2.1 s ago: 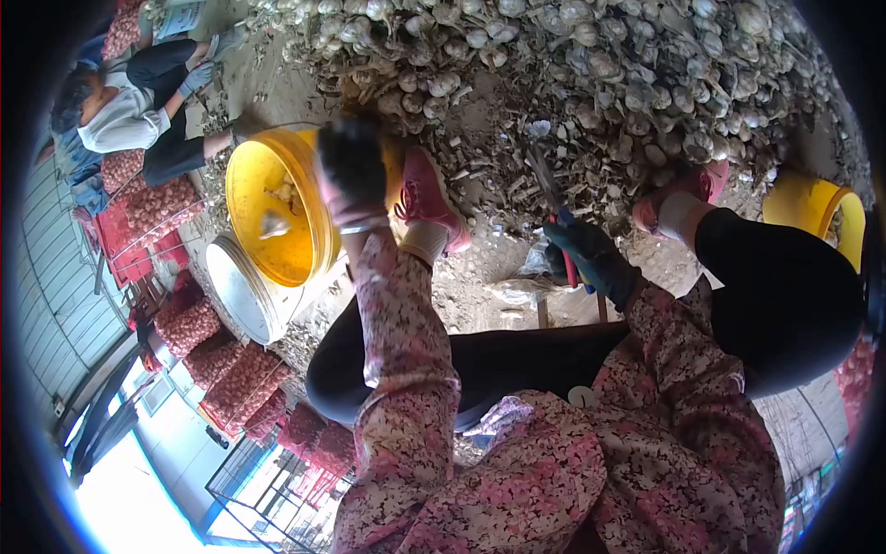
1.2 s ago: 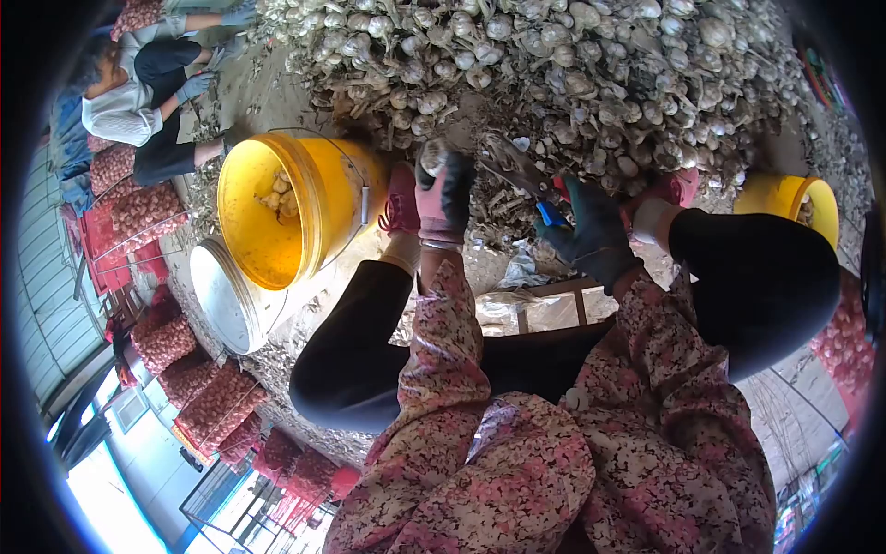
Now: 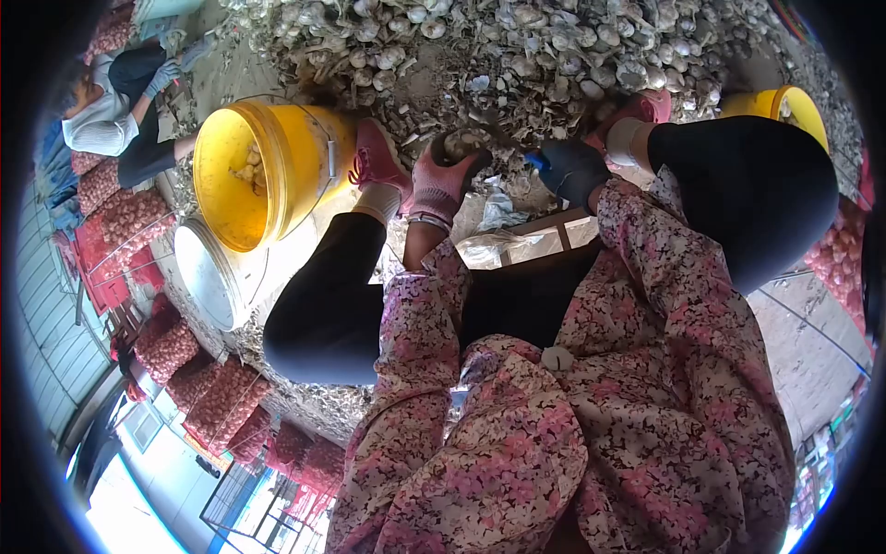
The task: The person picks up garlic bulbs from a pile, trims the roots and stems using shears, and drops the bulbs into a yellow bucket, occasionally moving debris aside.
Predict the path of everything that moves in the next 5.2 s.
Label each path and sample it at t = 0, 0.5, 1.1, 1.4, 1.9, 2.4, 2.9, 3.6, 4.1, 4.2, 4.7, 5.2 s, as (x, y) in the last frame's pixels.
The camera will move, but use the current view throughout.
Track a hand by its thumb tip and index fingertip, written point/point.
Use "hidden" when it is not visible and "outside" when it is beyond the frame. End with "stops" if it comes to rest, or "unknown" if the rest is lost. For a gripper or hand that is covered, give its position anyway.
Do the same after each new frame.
shears with red and blue handles: (518, 152) (502, 158) (518, 114) (521, 106) (494, 119) (498, 139) (520, 122) (490, 159) (506, 155) (504, 151) (502, 134) (500, 122)
garlic bulb: hidden hidden hidden hidden (415, 96) (450, 113) (423, 121) (437, 141) (459, 141) (427, 137) hidden hidden
left hand: (474, 153)/(457, 139) (442, 151)/(456, 144) (363, 108)/(356, 110) (409, 81)/(401, 85) (418, 93)/(420, 88) (438, 117)/(463, 105) (433, 122)/(433, 118) (463, 149)/(424, 132) (485, 149)/(457, 127) (444, 143)/(421, 125) (395, 102)/(384, 92) (400, 80)/(398, 77)
right hand: (536, 169)/(542, 161) (500, 197)/(502, 184) (505, 135)/(510, 151) (504, 125)/(508, 139) (496, 141)/(509, 126) (499, 170)/(505, 151) (517, 157)/(527, 141) (507, 196)/(513, 159) (523, 179)/(531, 163) (517, 172)/(528, 163) (496, 158)/(508, 157) (494, 143)/(507, 135)

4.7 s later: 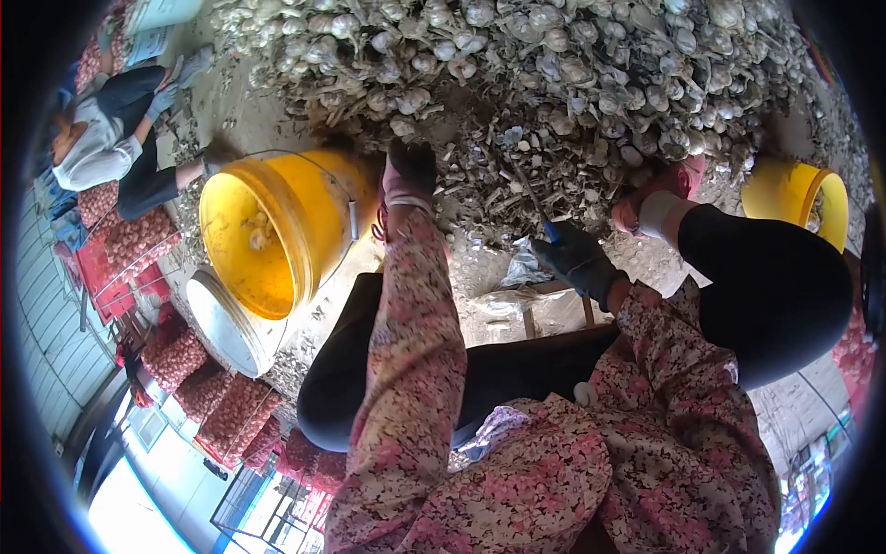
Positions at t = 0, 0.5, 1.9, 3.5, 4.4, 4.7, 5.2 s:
shears with red and blue handles: (540, 215) (541, 206) (553, 236) (545, 208) (539, 207) (549, 236) (559, 220)
garlic bulb: (403, 126) (404, 123) (509, 221) hidden hidden hidden hidden
garlic bulb: hidden hidden hidden hidden (462, 167) (490, 212) (516, 218)
left hand: (419, 151)/(406, 139) (426, 130)/(422, 124) (534, 234)/(505, 202) (404, 172)/(390, 156) (489, 186)/(477, 160) (516, 229)/(488, 192) (527, 238)/(516, 204)
right hand: (534, 246)/(544, 237) (535, 234)/(546, 219) (571, 256)/(576, 240) (536, 236)/(532, 243) (546, 240)/(562, 201) (564, 269)/(579, 226) (564, 244)/(576, 230)

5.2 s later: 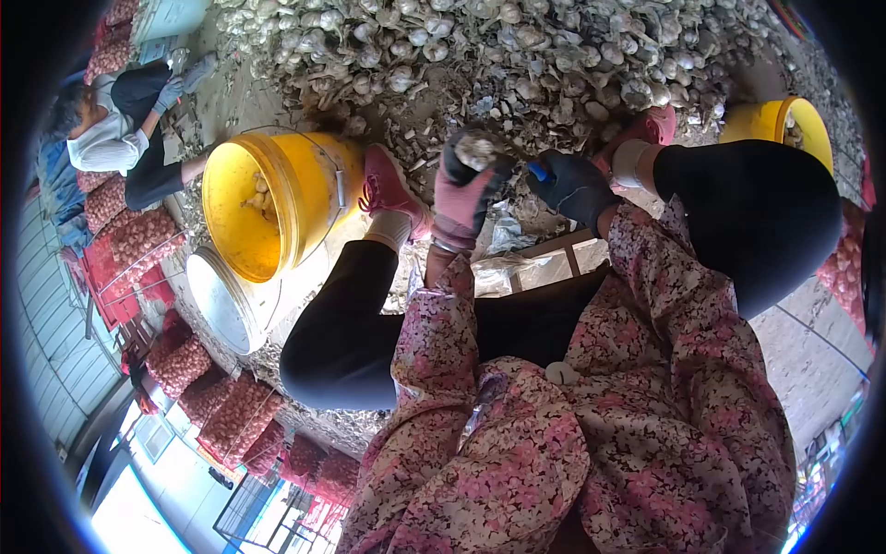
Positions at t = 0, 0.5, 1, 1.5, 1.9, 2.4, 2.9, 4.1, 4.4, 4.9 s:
shears with red and blue handles: (523, 161) (513, 183) (508, 188) (518, 151) (513, 140) (511, 146) (531, 160) (502, 194) (511, 194) (519, 185)
garlic bulb: (475, 150) (443, 158) (458, 162) hidden hidden hidden hidden hidden hidden hidden
garlic bulb: hidden hidden hidden hidden hidden (472, 140) (442, 167) (449, 184) (464, 183) (471, 189)
left hand: (487, 167)/(474, 138) (424, 172)/(437, 153) (447, 163)/(473, 160) (372, 133)/(361, 122) (416, 72)/(409, 71) (489, 153)/(444, 121) (415, 150)/(457, 141) (477, 199)/(436, 165) (489, 202)/(449, 164) (497, 208)/(462, 169)
right hand: (530, 181)/(542, 170) (516, 216)/(525, 182) (505, 219)/(514, 198) (504, 174)/(517, 179) (506, 161)/(519, 146) (516, 174)/(532, 150) (528, 190)/(536, 184) (529, 223)/(533, 178) (534, 223)/(536, 172) (535, 198)/(541, 185)

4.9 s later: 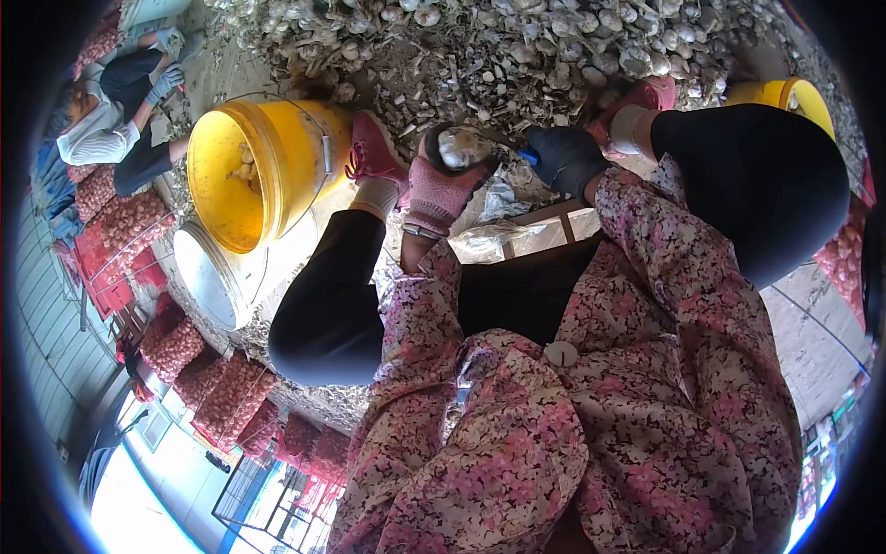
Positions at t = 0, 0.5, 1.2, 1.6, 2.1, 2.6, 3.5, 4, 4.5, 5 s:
shears with red and blue handles: (512, 145) (495, 134) (505, 112) (496, 92) (532, 133) (571, 152) (518, 134) (529, 102) (535, 94) (525, 107)
garlic bulb: (461, 147) (225, 183) hidden hidden hidden hidden hidden hidden hidden hidden
garlic bulb: hidden hidden hidden (428, 67) (477, 111) (526, 133) (449, 115) (291, 134) (504, 100) hidden
garlic bulb: hidden hidden hidden hidden hidden hidden hidden hidden (431, 26) (476, 79)
left hand: (489, 166)/(451, 127) (338, 136)/(322, 121) (352, 95)/(345, 93) (426, 82)/(417, 57) (499, 134)/(460, 97) (545, 152)/(510, 121) (431, 124)/(441, 110) (414, 43)/(412, 44) (446, 34)/(434, 30) (456, 80)/(472, 69)
right hand: (529, 160)/(536, 147) (492, 161)/(510, 161) (494, 131)/(507, 125) (505, 114)/(521, 82) (547, 170)/(561, 124) (590, 181)/(596, 153) (508, 166)/(519, 161) (510, 114)/(510, 130) (517, 111)/(527, 118) (523, 142)/(538, 114)

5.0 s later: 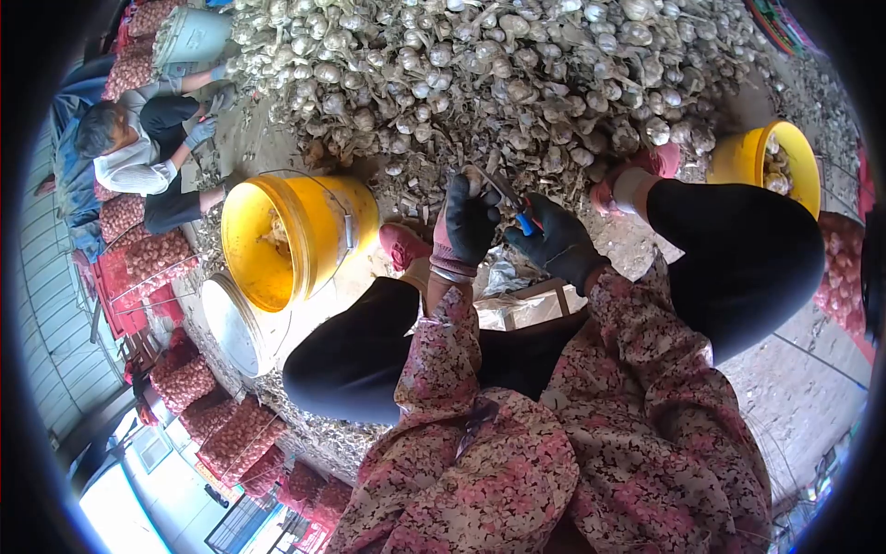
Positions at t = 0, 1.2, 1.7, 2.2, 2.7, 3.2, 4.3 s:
shears with red and blue handles: (514, 204) (526, 233) (542, 198) (536, 196) (534, 205) (531, 216) (515, 232)
garlic bulb: hidden hidden hidden (478, 196) (268, 229) hidden hidden
garlic bulb: (472, 181) (477, 224) (412, 228) (343, 235) (278, 243) hidden hidden
heap of dry garlic trimmings: hidden hidden (509, 208) (509, 208) (492, 246) (504, 282) (504, 282)
left hand: (456, 183)/(470, 171) (486, 240)/(478, 214) (477, 201)/(472, 192) (479, 201)/(468, 192) (263, 227)/(228, 227) (410, 159)/(396, 161) (477, 243)/(465, 211)
right hand: (511, 235)/(525, 208) (542, 255)/(544, 225) (529, 221)/(540, 232) (526, 212)/(542, 215) (522, 233)/(525, 220) (528, 243)/(542, 228) (540, 256)/(539, 202)

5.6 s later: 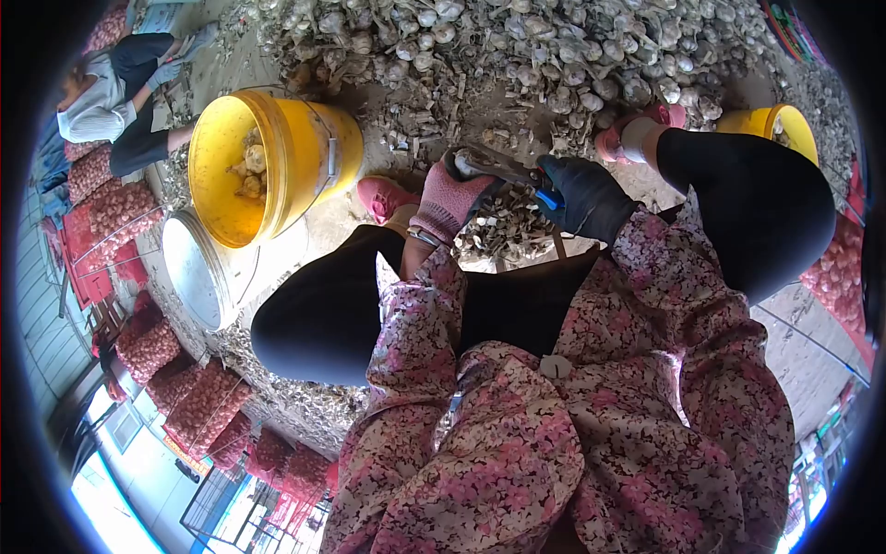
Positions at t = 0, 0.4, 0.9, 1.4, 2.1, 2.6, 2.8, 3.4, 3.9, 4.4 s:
shears with red and blue handles: (526, 177) (542, 168) (526, 170) (517, 159) (518, 139) (538, 116) (537, 115) (525, 111) (528, 160) (543, 152)
garlic bulb: (469, 162) (495, 158) (457, 142) (459, 135) (332, 147) hidden hidden hidden hidden hidden
garlic bulb: hidden hidden hidden hidden hidden hidden (404, 47) (464, 96) (487, 140) (499, 132)
left hand: (492, 180)/(481, 160) (509, 171)/(504, 151) (437, 136)/(453, 131) (452, 136)/(452, 128) (326, 169)/(337, 132) (412, 57)/(390, 46) (416, 56)/(391, 44) (475, 104)/(470, 92) (507, 157)/(483, 135) (507, 150)/(493, 124)
right hand: (545, 205)/(544, 162) (564, 190)/(569, 177) (530, 203)/(546, 174) (513, 193)/(531, 162) (511, 167)/(515, 179) (521, 141)/(526, 144) (522, 136)/(530, 136) (533, 139)/(550, 104) (542, 195)/(556, 158) (558, 176)/(568, 167)

